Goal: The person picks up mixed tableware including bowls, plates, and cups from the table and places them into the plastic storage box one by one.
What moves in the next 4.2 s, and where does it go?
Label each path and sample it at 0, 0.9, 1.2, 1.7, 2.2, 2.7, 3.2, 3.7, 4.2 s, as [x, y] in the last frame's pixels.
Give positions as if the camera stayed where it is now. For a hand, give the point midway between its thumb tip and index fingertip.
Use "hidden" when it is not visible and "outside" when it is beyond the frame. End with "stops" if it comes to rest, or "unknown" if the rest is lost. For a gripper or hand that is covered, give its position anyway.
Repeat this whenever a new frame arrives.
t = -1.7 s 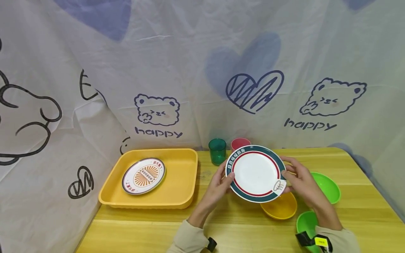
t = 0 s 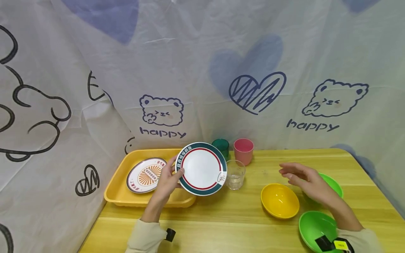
white plate with teal and red rim: [201, 169] [147, 169] [145, 169] [141, 172] [143, 174] [145, 174] stops
green plastic bowl: [332, 186] [332, 186] [332, 186] [332, 186] [321, 190] [321, 189] [325, 188] [329, 183] [326, 174]
left hand: [183, 160] [133, 160] [130, 162] [126, 169] [130, 174] [134, 176] [135, 177] [134, 164] [148, 157]
right hand: [277, 167] [309, 173] [314, 175] [318, 175] [321, 177] [323, 178] [328, 177] [335, 175] [333, 169]

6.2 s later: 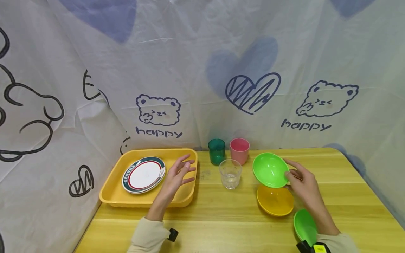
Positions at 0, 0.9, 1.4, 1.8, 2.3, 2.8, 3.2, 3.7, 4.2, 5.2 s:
green plastic bowl: [271, 170] [244, 178] [235, 180] [228, 183] [226, 185] [213, 178] [194, 167] [181, 161] [180, 160] [182, 163]
green plastic bowl: [306, 228] [306, 228] [306, 228] [306, 228] [306, 228] [306, 228] [306, 228] [306, 228] [306, 228] [322, 228]
left hand: [189, 157] [204, 161] [212, 165] [214, 167] [214, 171] [201, 167] [183, 160] [171, 158] [170, 158] [173, 160]
right hand: [280, 163] [255, 169] [245, 171] [238, 172] [236, 173] [244, 176] [260, 184] [289, 196] [299, 206] [308, 207]

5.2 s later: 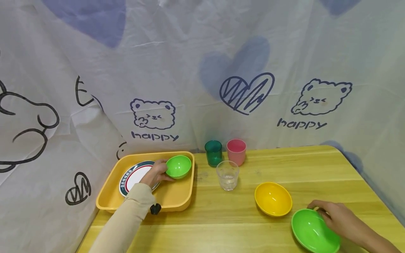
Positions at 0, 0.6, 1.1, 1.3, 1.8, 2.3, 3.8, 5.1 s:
green plastic bowl: [315, 231] [321, 222] [317, 200] [308, 190] [299, 176] [287, 168] [264, 171] [237, 182]
left hand: [170, 163] [165, 158] [160, 153] [159, 153] [164, 153] [173, 153] [201, 157] [225, 163]
right hand: [305, 206] [316, 199] [319, 180] [315, 174] [308, 163] [299, 158] [276, 160] [251, 167]

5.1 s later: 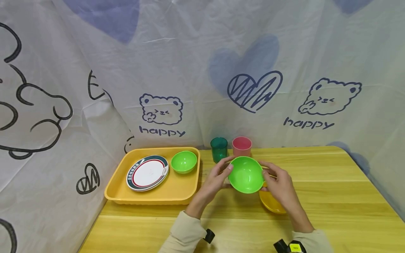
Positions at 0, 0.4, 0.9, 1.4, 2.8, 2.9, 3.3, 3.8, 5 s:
green plastic bowl: [246, 175] [243, 177] [237, 175] [206, 157] [182, 151] [182, 151] [184, 153] stops
yellow plastic bowl: [271, 202] [271, 202] [271, 202] [271, 202] [276, 188] [275, 188] [278, 189] [283, 181] [280, 157]
left hand: [231, 159] [230, 162] [225, 162] [196, 152] [170, 153] [171, 154] [172, 156] [173, 157] [172, 153]
right hand: [256, 165] [254, 167] [252, 166] [270, 169] [283, 185] [283, 185] [285, 185] [293, 178] [294, 155]

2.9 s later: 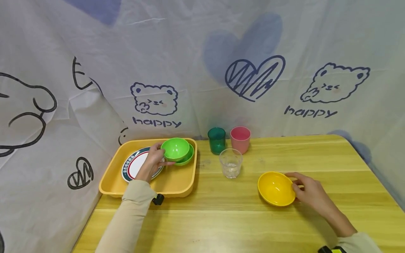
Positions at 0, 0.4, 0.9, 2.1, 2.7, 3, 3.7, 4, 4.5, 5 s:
yellow plastic bowl: [277, 188] [279, 190] [286, 182] [285, 156] [277, 151] [263, 153] [240, 157] [232, 160] [223, 162] [220, 163]
left hand: [167, 146] [168, 148] [169, 150] [167, 147] [183, 142] [192, 143] [204, 145] [210, 147] [212, 149] [208, 150]
right hand: [282, 177] [285, 178] [293, 171] [295, 148] [288, 146] [274, 146] [252, 150] [244, 152] [236, 153] [232, 154]

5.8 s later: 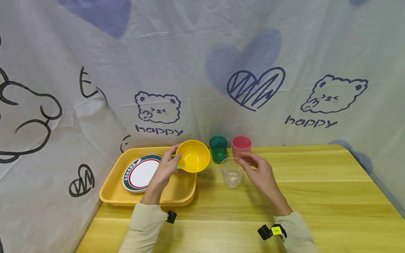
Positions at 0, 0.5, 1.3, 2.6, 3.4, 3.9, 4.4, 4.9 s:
yellow plastic bowl: [193, 156] [181, 153] stops
clear plastic cup: [232, 172] [232, 172] [234, 172] [240, 170] [241, 166] [242, 163] [236, 162] [230, 162]
left hand: [183, 148] [172, 147] [171, 152] [169, 151] [182, 145] [200, 150] [209, 155] [216, 159]
right hand: [236, 156] [236, 162] [232, 167] [235, 166] unknown

